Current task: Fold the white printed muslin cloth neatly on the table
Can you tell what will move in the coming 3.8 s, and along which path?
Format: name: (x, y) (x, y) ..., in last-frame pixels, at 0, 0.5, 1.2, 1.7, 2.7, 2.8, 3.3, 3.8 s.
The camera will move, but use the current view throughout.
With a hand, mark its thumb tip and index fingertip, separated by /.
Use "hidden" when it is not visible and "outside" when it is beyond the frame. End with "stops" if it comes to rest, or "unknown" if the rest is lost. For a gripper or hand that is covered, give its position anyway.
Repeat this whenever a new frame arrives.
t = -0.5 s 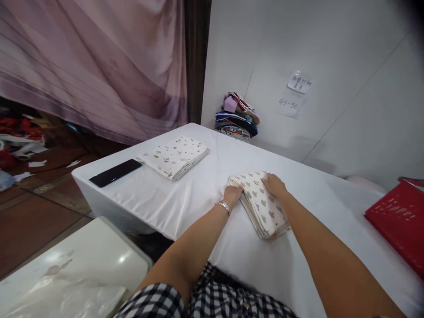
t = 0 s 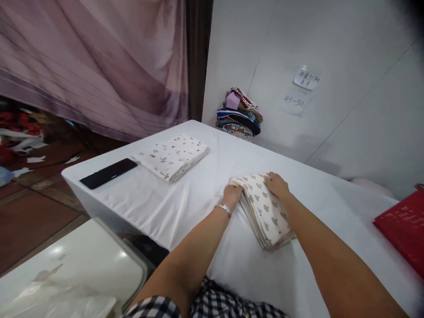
white muslin cloth with grey and yellow prints: (266, 208) (265, 210) (265, 210) (265, 210) (273, 203) stops
left hand: (242, 189)/(241, 193) (242, 188)/(240, 192) (239, 187)/(239, 188) (238, 187)/(238, 188) (234, 184)/(231, 179) (234, 183)/(232, 180) (236, 182)/(232, 179) (245, 193)/(235, 181)
right hand: (266, 176)/(269, 173) (266, 171)/(267, 172) (265, 171)/(266, 176) (265, 171)/(267, 174) (242, 191)/(239, 187) (242, 193)/(239, 188) (266, 233)/(262, 218) (271, 233)/(262, 219)

